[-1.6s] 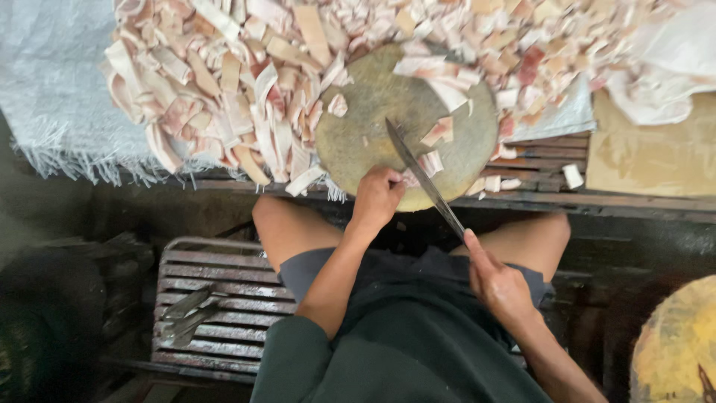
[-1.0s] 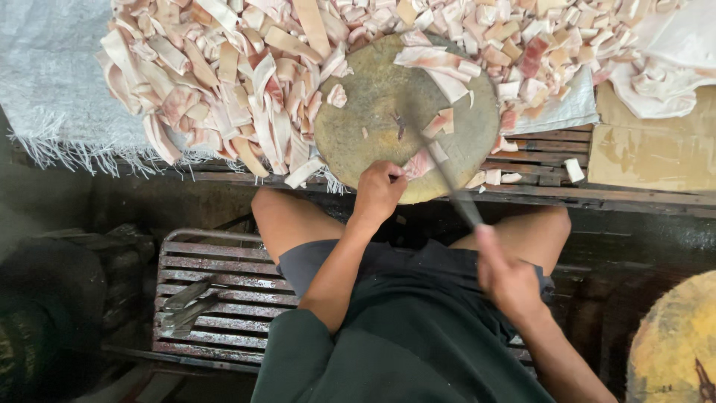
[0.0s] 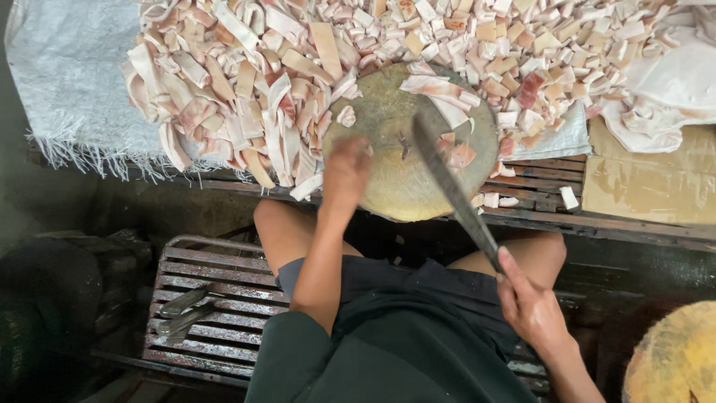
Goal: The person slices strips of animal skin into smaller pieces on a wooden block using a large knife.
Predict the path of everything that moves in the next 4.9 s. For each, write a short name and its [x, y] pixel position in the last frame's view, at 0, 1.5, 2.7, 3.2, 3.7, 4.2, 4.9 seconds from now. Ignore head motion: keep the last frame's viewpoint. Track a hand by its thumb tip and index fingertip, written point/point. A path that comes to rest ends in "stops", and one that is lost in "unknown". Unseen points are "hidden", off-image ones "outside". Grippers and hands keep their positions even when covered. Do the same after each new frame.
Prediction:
large machete-style knife: [464, 207] [481, 182] [458, 187] [441, 183] [552, 161] [501, 165] [490, 170]
pink and white skin strip: [450, 111] [422, 168] [415, 167] [415, 169] [415, 167] [415, 166] [420, 170]
left hand: [364, 154]/[366, 139] [408, 183]/[404, 163] [398, 189]/[394, 176] [402, 187]/[398, 176] [402, 188]/[396, 175] [401, 184]/[397, 169] [404, 187]/[400, 179]
right hand: [500, 282]/[505, 249] [497, 242]/[508, 214] [496, 261]/[500, 229] [486, 255]/[493, 228] [522, 250]/[545, 229] [505, 255]/[524, 230] [493, 259]/[510, 232]

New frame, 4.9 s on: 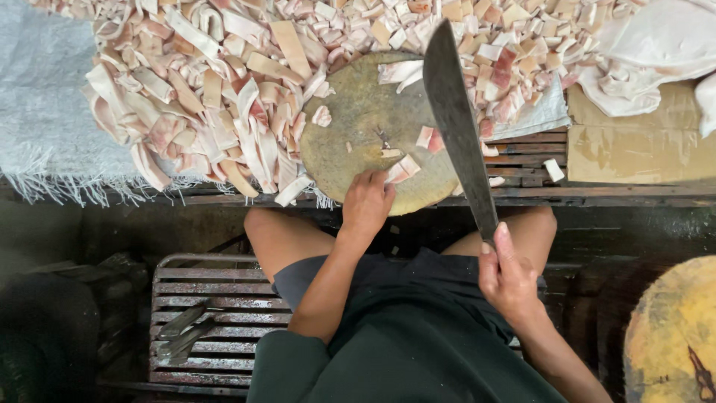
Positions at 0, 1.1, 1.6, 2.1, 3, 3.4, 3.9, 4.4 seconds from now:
large machete-style knife: [470, 162] [466, 179] [416, 188] [444, 178] [516, 52] [413, 133] stops
pink and white skin strip: [401, 170] [392, 179] [388, 178] hidden hidden hidden hidden hidden
left hand: [389, 187]/[384, 179] [388, 190]/[381, 180] [382, 195]/[379, 187] [390, 184]/[375, 154] [375, 168]/[371, 138] [360, 156]/[348, 133] [376, 163]/[374, 137] [379, 164]/[375, 142]
right hand: [483, 249]/[496, 222] [495, 253]/[499, 219] [467, 257]/[458, 222] [479, 250]/[483, 216] [542, 128]/[544, 101] [440, 156]/[438, 131] [598, 249]/[617, 233] [572, 265]/[604, 254]

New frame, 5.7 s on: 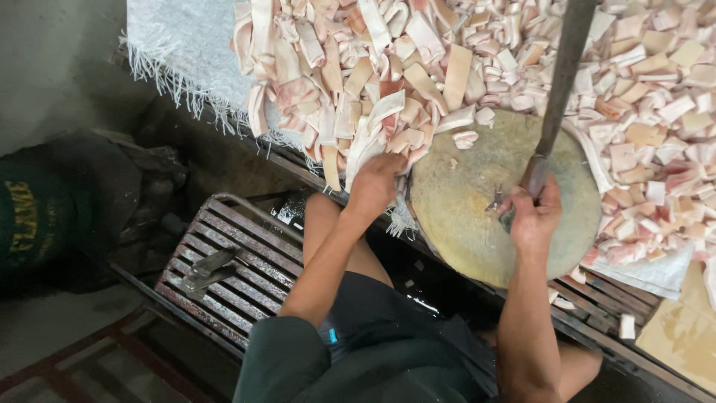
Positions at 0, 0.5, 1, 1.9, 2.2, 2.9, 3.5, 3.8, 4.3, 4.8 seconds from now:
large machete-style knife: [562, 84] [563, 74] [518, 31] [465, 7] [465, 7] [465, 7] [465, 7] [465, 7] [517, 60] [534, 104]
heap of uncut skin strips: [352, 84] [356, 62] [352, 38] [342, 44] [337, 33] [345, 37] [342, 43] [336, 48] [352, 59] [341, 59]
left hand: [393, 169]/[402, 155] [382, 105]/[378, 101] [399, 45]/[395, 46] [369, 62]/[382, 40] [338, 129]/[337, 72] [312, 69]/[303, 10] [301, 77]/[311, 24] [314, 89]/[282, 37] [371, 57]/[331, 37] [427, 96]/[394, 48]
right hand: [518, 189]/[524, 181] [521, 181]/[527, 175] [476, 160]/[492, 132] [425, 114]/[436, 86] [356, 132]/[365, 102] [353, 67]/[359, 37] [375, 91]/[356, 94] [452, 75]/[458, 49] [517, 132]/[525, 122] [510, 197]/[527, 182]

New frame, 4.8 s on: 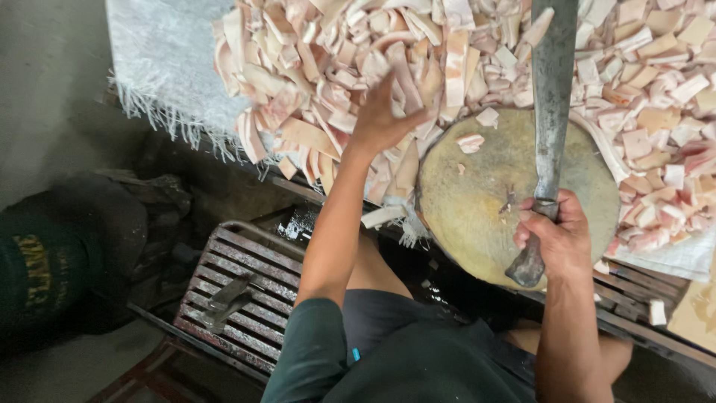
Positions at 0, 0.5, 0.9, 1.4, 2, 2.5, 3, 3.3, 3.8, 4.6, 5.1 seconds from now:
large machete-style knife: [550, 129] [568, 157] [557, 194] [586, 192] [580, 250] [584, 264] [572, 252] [523, 255] [605, 281] [593, 333] [614, 345]
narrow white skin strip: [249, 137] [249, 137] [249, 137] [249, 137] [249, 137] [249, 137] [231, 134] [237, 135] [236, 144] [502, 243] [539, 287]
heap of uncut skin strips: [336, 84] [333, 83] [326, 89] [325, 89] [325, 90] [326, 96] stops
left hand: [429, 116]/[390, 68] [423, 84]/[425, 59] [417, 147]/[423, 130] [437, 104]/[490, 77] [400, 165]/[417, 157] [429, 175]/[429, 152] [258, 142]/[208, 152] [255, 142]/[237, 148] [250, 159]/[230, 152] [481, 253]/[476, 239] [509, 299]/[525, 274]
right hand: [526, 216]/[543, 200] [531, 239]/[544, 228] [542, 273]/[543, 266] [553, 273]/[551, 271] [561, 313]/[563, 312] [556, 307]/[551, 316] [554, 306]/[549, 310] [534, 316]/[541, 309] [569, 334]/[570, 324] [559, 359]/[567, 342] [575, 385]/[600, 358]

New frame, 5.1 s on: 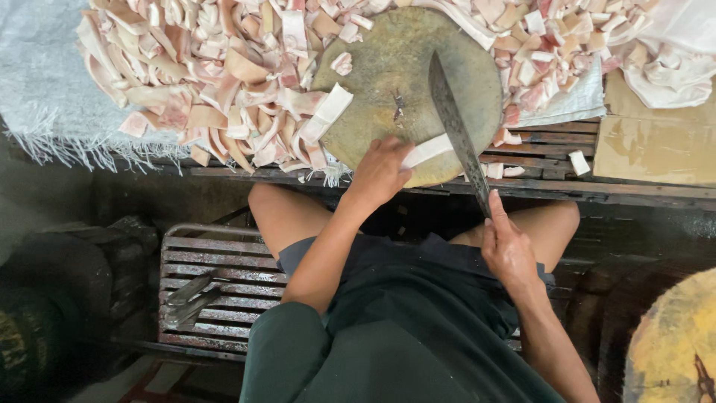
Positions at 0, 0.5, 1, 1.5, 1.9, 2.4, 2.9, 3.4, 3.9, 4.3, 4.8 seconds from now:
large machete-style knife: [467, 154] [463, 164] [448, 156] [442, 159] [446, 162] [434, 185] [485, 141] [448, 151] [438, 157] [511, 126] [476, 138]
wide white skin strip: [324, 113] [324, 113] [324, 113] [324, 113] [324, 113] [327, 105] [418, 142] [421, 146] [417, 146] [413, 143] [406, 150]
left hand: [408, 172]/[412, 144] [408, 165]/[405, 147] [409, 163]/[407, 147] [411, 169]/[405, 153] [414, 171]/[403, 150] [339, 132]/[313, 102] [401, 161]/[404, 136] [399, 168]/[396, 148] [401, 164]/[398, 149] [407, 162]/[399, 146] [407, 169]/[394, 153]
right hand: [488, 222]/[496, 188] [494, 239]/[496, 202] [485, 231]/[484, 198] [483, 237]/[480, 203] [488, 232]/[499, 203] [487, 246]/[480, 215] [505, 200]/[510, 169] [487, 231]/[485, 197] [487, 223]/[487, 194] [512, 228]/[532, 203] [493, 229]/[511, 197]

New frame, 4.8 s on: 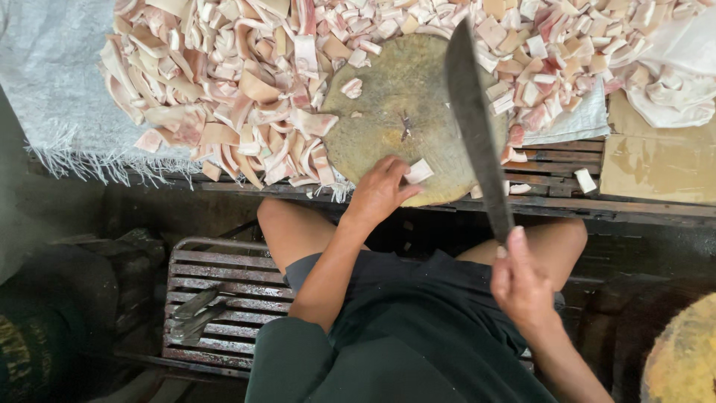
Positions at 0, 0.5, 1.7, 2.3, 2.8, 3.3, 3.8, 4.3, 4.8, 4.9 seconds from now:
large machete-style knife: [487, 162] [471, 178] [495, 154] [468, 185] [545, 104] [557, 140] [481, 172] [484, 169] [499, 163] [440, 184]
wide white skin strip: [417, 171] [398, 171] [420, 176] [422, 178] hidden hidden hidden hidden hidden hidden
long curved white skin strip: [440, 31] [440, 31] [440, 31] [440, 31] [482, 18] [486, 18] [441, 169] [429, 181] stops
left hand: [418, 189]/[405, 173] [409, 181]/[401, 162] [416, 194]/[406, 174] [400, 175]/[396, 163] [431, 42]/[447, 28] [443, 36]/[443, 23] [407, 191]/[410, 177] [406, 195]/[402, 164] [407, 191]/[402, 180] [408, 191]/[404, 182]
right hand: [503, 251]/[522, 221] [505, 252]/[507, 218] [509, 250]/[523, 226] [500, 259]/[509, 227] [573, 171]/[575, 138] [550, 199]/[569, 168] [495, 232]/[504, 201] [508, 250]/[515, 221] [512, 252]/[527, 227] [480, 261]/[477, 226]

